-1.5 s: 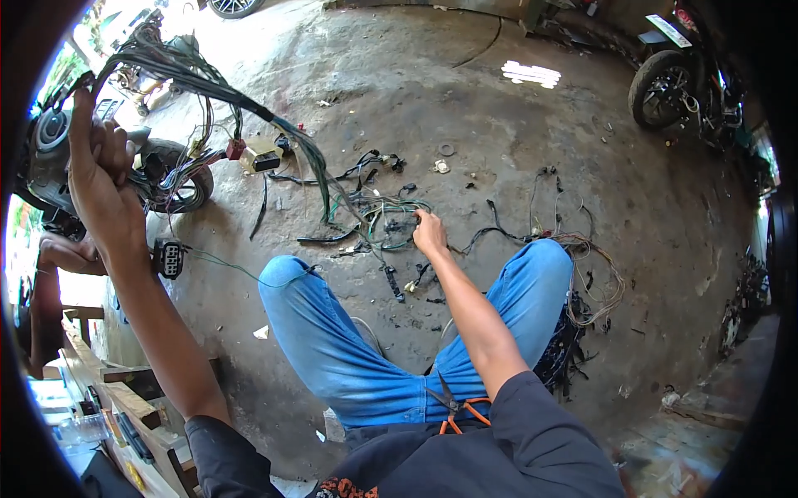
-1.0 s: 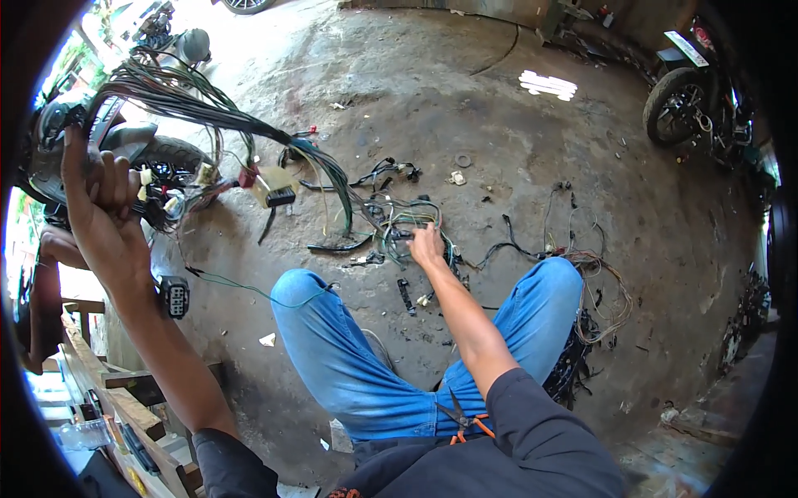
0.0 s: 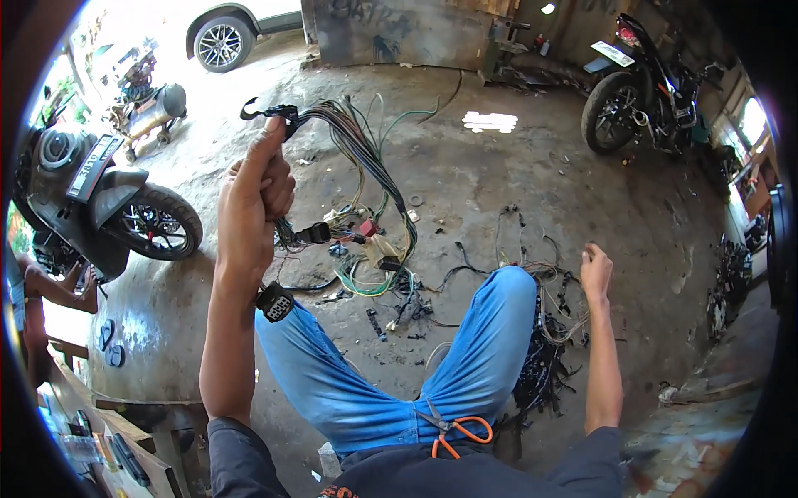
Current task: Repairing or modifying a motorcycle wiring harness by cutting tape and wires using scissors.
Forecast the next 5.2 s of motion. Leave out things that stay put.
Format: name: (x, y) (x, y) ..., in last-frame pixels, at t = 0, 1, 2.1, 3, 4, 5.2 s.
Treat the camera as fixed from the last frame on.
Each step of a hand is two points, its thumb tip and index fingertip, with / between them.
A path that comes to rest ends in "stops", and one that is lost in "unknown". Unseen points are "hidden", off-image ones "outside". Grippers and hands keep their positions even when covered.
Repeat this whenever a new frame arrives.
multicolored wiring harness: (349, 143) (418, 149) (397, 259) (411, 265) (414, 285) (416, 298)
orange-handled scissors: (449, 430) (449, 430) (449, 430) (449, 430) (447, 428) (465, 367)
left hand: (269, 127)/(255, 181) (372, 201)/(373, 211) (382, 232)/(395, 225) (400, 246)/(365, 201) (408, 234)/(424, 245) (411, 242)/(417, 249)
right hand: (583, 258)/(589, 243) (456, 142)/(452, 104) (447, 254)/(449, 224) (460, 216)/(451, 204) (461, 446)/(468, 420) (468, 372)/(450, 373)

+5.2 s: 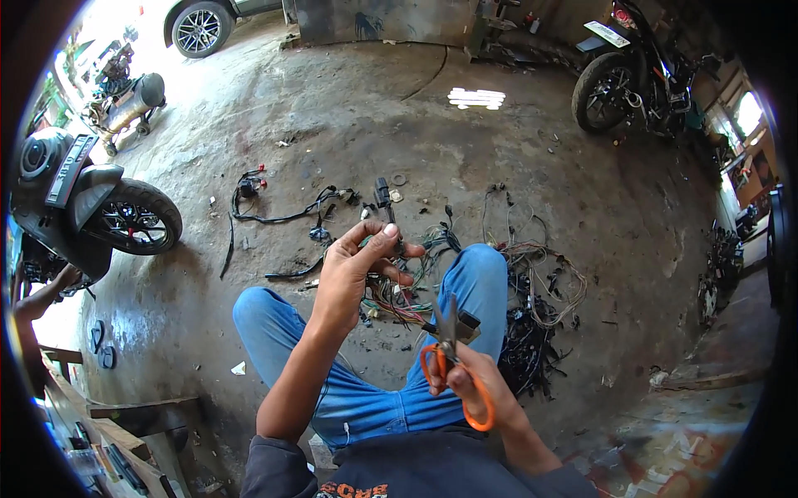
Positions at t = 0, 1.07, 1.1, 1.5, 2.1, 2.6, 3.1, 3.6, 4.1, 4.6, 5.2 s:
multicolored wiring harness: (397, 289) (383, 272) (383, 272) (385, 273) (384, 272) (381, 273) (386, 287) (387, 289) (391, 290) (388, 282) (388, 292)
orange-handled scissors: (451, 361) (499, 334) (499, 334) (501, 334) (418, 347) (413, 353) (418, 355) (421, 352) (429, 353) (456, 425) (440, 425)
left hand: (390, 228)/(397, 235) (355, 203)/(369, 215) (354, 203)/(367, 214) (350, 201)/(364, 211) (348, 207)/(369, 220) (351, 216)/(369, 227) (389, 234)/(391, 240) (386, 233)/(394, 247) (385, 234)/(404, 245) (361, 226)/(381, 233) (368, 252)/(377, 249)
right hand: (454, 370)/(436, 368) (515, 335)/(468, 349) (515, 335)/(468, 349) (509, 337)/(472, 347) (426, 338)/(404, 376) (413, 350)/(398, 380) (420, 364)/(400, 372) (414, 360)/(400, 361) (424, 359)/(408, 363) (446, 438)/(464, 418) (418, 362)/(418, 338)

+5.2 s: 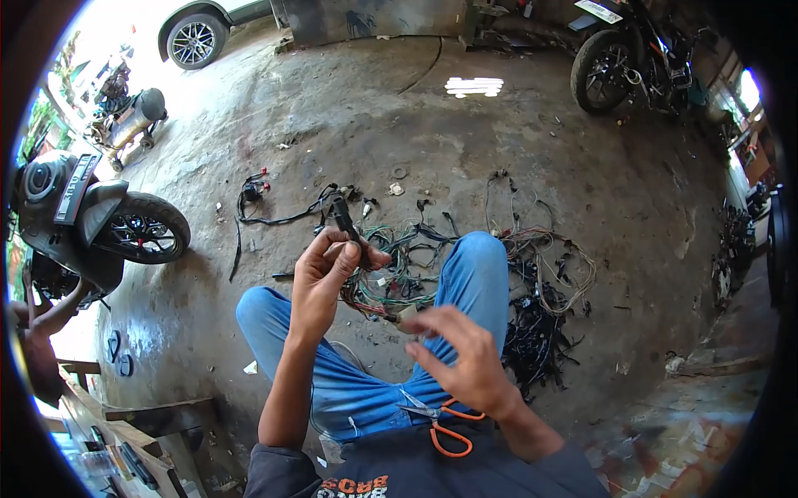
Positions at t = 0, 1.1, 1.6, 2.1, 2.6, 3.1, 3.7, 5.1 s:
multicolored wiring harness: (374, 284) (392, 287) (415, 267) (410, 280) (390, 270) (366, 279) (368, 276) (374, 293)
orange-handled scissors: (443, 418) (443, 418) (443, 418) (443, 418) (443, 418) (443, 418) (443, 418) (415, 338)
small black tape piece: hidden hidden hidden hidden (423, 272) (566, 260) (558, 321) hidden
left hand: (352, 245)/(362, 242) (392, 251)/(392, 252) (424, 274)/(426, 247) (414, 281)/(419, 267) (385, 245)/(377, 242) (351, 233)/(371, 227) (344, 216)/(353, 220) (379, 253)/(376, 222)
right hand: (409, 353)/(408, 329) (409, 276)/(413, 268) (440, 242)/(447, 235) (436, 268)/(423, 272) (449, 270)/(445, 270) (570, 248)/(567, 261) (553, 333)/(555, 328) (425, 336)/(394, 348)

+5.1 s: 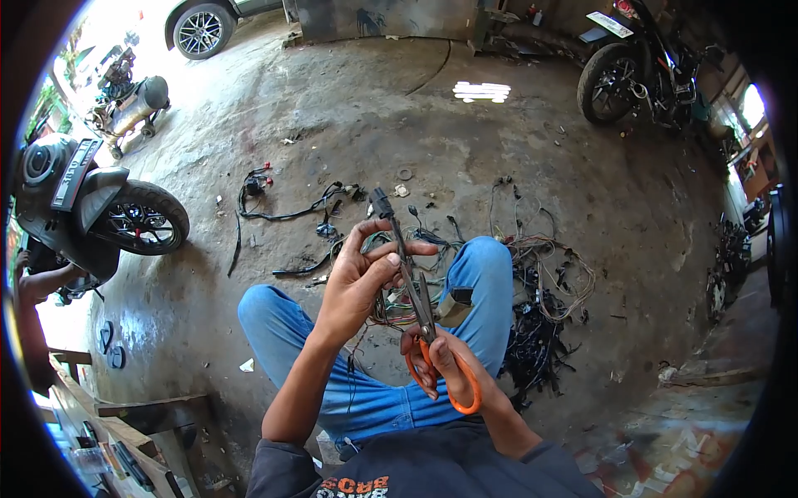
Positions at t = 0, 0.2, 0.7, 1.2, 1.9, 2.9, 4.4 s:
multicolored wiring harness: (389, 296) (391, 295) (401, 301) (408, 305) (401, 323) (408, 329) (406, 332)
orange-handled scissors: (431, 342) (431, 341) (437, 331) (448, 335) (457, 339) (462, 332) (469, 319)
left hand: (397, 256)/(393, 224) (397, 255)/(395, 223) (415, 260)/(414, 230) (433, 258)/(446, 264) (442, 268)/(429, 273) (447, 267)/(452, 270) (459, 276)/(452, 269)
right hand: (441, 340)/(405, 352) (439, 337)/(407, 354) (443, 327)/(412, 339) (460, 331)/(423, 342) (463, 347)/(432, 346) (479, 332)/(438, 348) (476, 317)/(444, 323)

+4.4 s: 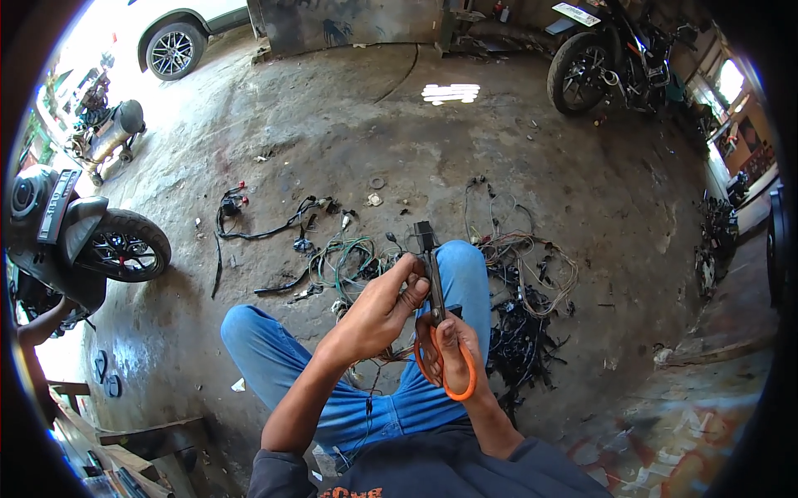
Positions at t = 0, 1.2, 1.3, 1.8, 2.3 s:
left hand: (429, 284)/(422, 277) (423, 285)/(418, 285) (424, 283)/(421, 280) (421, 275)/(418, 276) (411, 261)/(415, 278)
right hand: (447, 323)/(418, 331) (425, 327)/(418, 327) (426, 328)/(418, 327) (422, 324)/(418, 319) (435, 326)/(410, 335)

